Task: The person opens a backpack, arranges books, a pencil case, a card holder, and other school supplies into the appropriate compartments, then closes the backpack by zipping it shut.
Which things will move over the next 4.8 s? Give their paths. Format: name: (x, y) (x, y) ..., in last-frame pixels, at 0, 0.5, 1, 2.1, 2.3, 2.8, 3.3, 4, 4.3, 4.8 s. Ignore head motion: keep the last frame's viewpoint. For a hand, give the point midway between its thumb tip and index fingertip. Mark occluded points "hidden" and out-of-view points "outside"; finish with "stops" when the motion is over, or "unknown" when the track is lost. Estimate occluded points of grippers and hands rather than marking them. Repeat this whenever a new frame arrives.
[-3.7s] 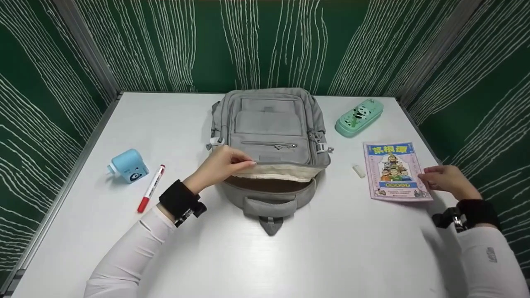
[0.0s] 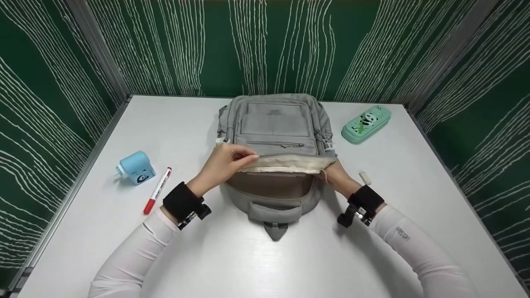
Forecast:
left hand: (269, 157) (268, 164) (266, 178) (264, 189) stops

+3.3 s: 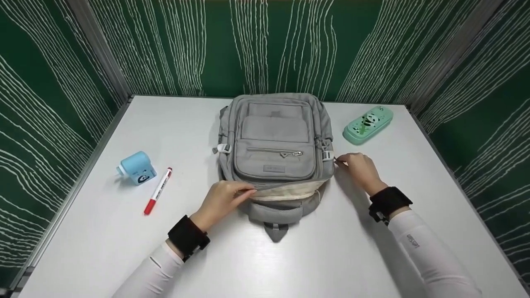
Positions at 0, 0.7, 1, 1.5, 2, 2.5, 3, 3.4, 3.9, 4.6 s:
left hand: (265, 189) (265, 189) (266, 189) (267, 189) (268, 189) (270, 167) (273, 166) (274, 165) (279, 164) (288, 160)
right hand: (349, 161) (350, 175) (346, 184) (337, 198) (321, 204) (325, 204) (327, 204) (328, 202) (337, 197) (330, 194)

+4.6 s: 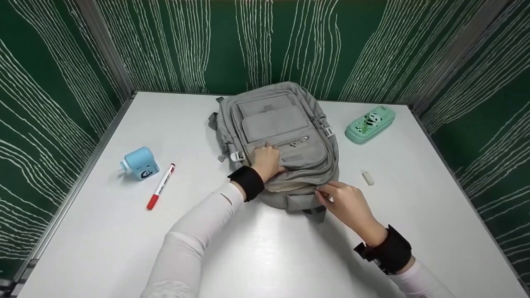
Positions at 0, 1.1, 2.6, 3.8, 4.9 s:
left hand: (290, 158) (242, 154) (243, 164) (259, 173) (277, 181)
right hand: (332, 192) (334, 193) (341, 189) (351, 180) (349, 183)

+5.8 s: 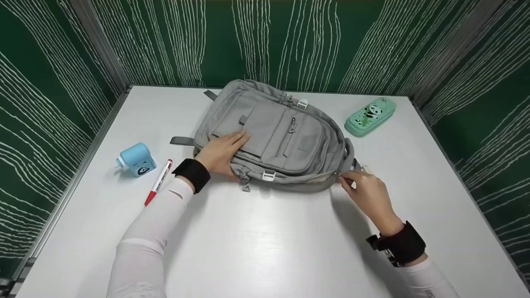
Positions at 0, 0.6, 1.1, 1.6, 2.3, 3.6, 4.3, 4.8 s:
right hand: (352, 178) (355, 178) (355, 178) (350, 179) (338, 187) (316, 195) (293, 193) (308, 184)

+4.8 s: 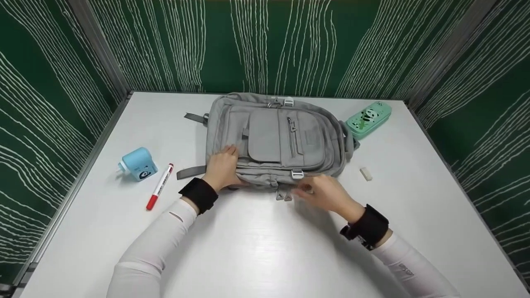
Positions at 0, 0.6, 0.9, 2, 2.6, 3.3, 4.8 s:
left hand: (253, 165) (255, 166) (249, 162) (269, 172) (269, 164) (263, 144) (282, 154)
right hand: (308, 186) (327, 160) (323, 164) (330, 151) (325, 157) (310, 180) (339, 132)

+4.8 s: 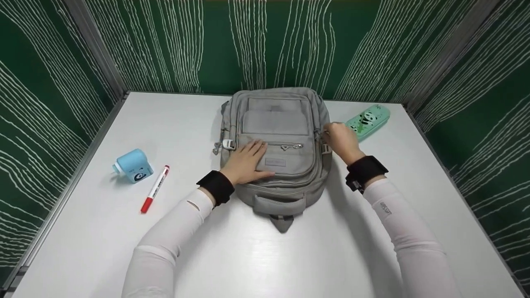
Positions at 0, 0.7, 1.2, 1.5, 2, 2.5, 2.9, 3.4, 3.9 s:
right hand: (337, 135) (339, 131) (338, 134) (339, 136) (343, 143) (343, 145) (339, 145) (339, 149) (339, 156)

